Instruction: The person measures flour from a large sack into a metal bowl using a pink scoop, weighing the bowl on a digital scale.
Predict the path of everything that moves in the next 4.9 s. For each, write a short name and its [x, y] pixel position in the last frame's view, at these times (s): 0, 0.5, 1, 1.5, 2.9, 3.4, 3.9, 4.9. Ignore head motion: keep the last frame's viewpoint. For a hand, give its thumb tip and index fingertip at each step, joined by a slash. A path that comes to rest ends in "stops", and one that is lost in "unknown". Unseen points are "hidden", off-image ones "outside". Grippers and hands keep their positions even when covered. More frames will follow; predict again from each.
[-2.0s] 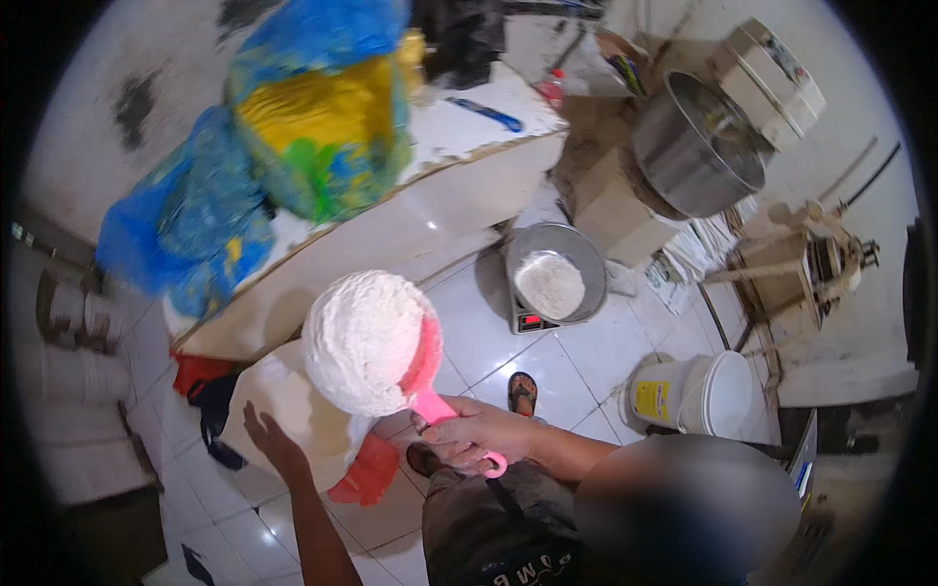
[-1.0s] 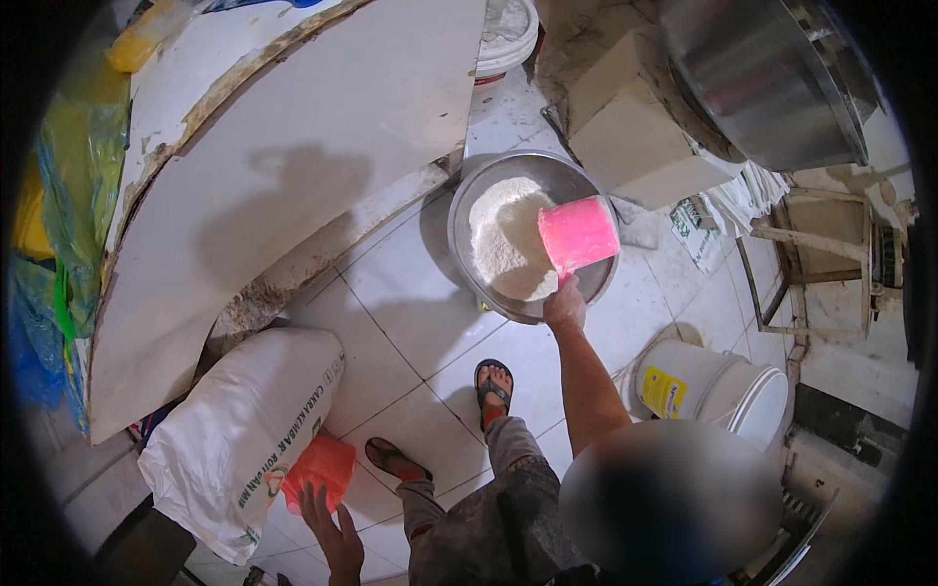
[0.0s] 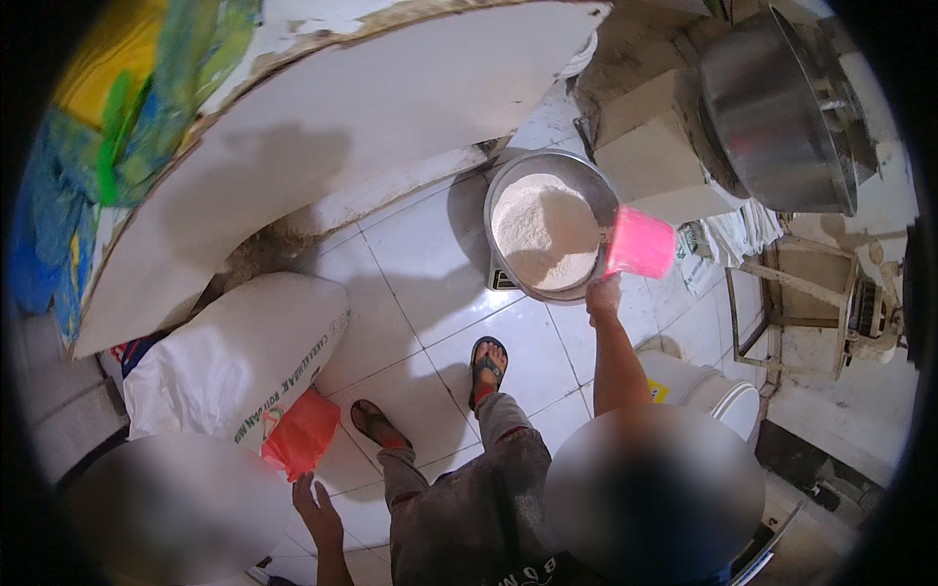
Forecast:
pink plastic scoop: [639, 245] [378, 300] [206, 378] [274, 389] [169, 460] [595, 246] [627, 247] [643, 256]
white flour sack: [237, 366] [237, 366] [267, 367] [272, 357] [231, 385] stops
left hand: [320, 489]/[310, 478] [212, 500]/[240, 487] [234, 475]/[247, 472] [240, 481]/[253, 476] [165, 481]/[139, 476] [346, 501]/[320, 478] unknown
right hand: [594, 281]/[604, 279] [449, 463]/[420, 436] [251, 420]/[253, 407] [274, 430]/[276, 436] [244, 571]/[245, 552] [580, 300]/[579, 301] [591, 287]/[599, 285] [605, 290]/[604, 288]

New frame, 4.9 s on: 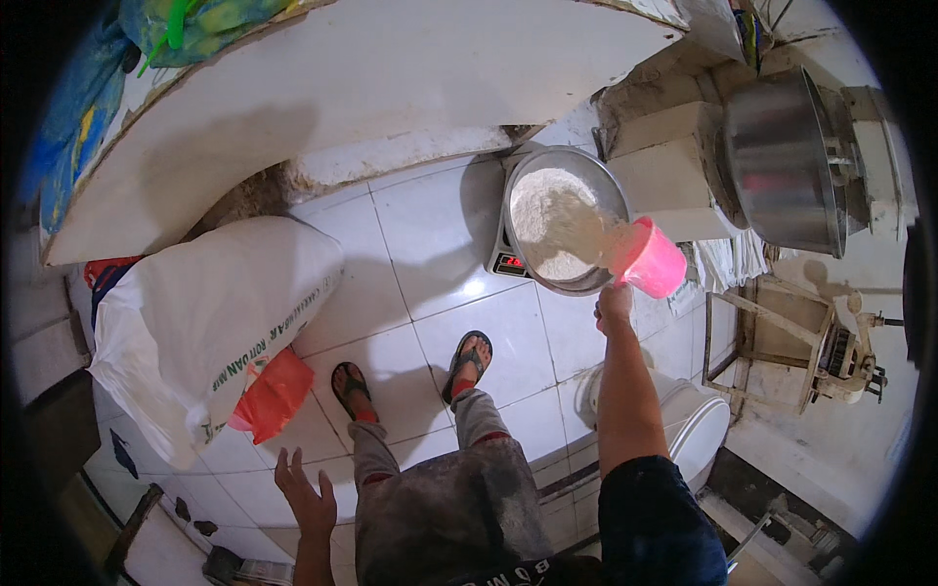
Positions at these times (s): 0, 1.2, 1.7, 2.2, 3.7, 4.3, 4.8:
pink plastic scoop: [646, 261] [642, 258] [326, 318] [140, 359] [134, 397] [449, 206] [469, 138]
left hand: [318, 477]/[296, 453] [316, 477]/[295, 453] [229, 466]/[239, 458] [200, 415]/[210, 409] [71, 420]/[41, 380] [287, 479]/[264, 449] [348, 472]/[339, 455]
right hand: [606, 287]/[605, 285] [615, 277]/[613, 284] [423, 480]/[412, 445] [220, 411]/[203, 380] [215, 460]/[201, 425] [443, 284]/[450, 274] [448, 162]/[454, 159]

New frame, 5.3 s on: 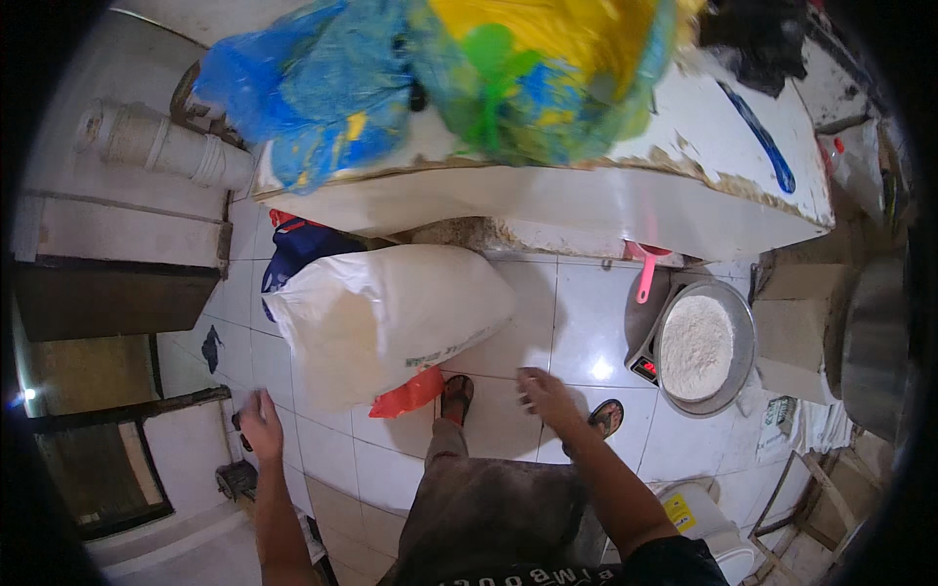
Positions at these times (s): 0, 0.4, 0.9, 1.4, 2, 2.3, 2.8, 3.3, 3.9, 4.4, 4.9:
white flour sack: [381, 319] [386, 321] [415, 316] [480, 393] [649, 496] [672, 481] [678, 487] [667, 478] [662, 490] [767, 502] [806, 446]
left hand: [265, 396]/[263, 396] [300, 312]/[291, 292] [321, 309]/[322, 310] [387, 393]/[391, 389] [598, 499]/[587, 484] [622, 470]/[615, 457] [623, 471]/[616, 464] [606, 471]/[598, 466] [578, 528]/[565, 518] [744, 550]/[725, 547] [777, 459]/[769, 456]
right hand: [521, 377]/[520, 376] [410, 352]/[410, 363] [438, 378]/[442, 387] [547, 466]/[548, 463] [697, 551]/[690, 551] [735, 521]/[731, 523] [728, 538]/[731, 534] [732, 515]/[732, 499] [730, 522]/[711, 533] [826, 518]/[809, 524] [858, 445]/[846, 443]

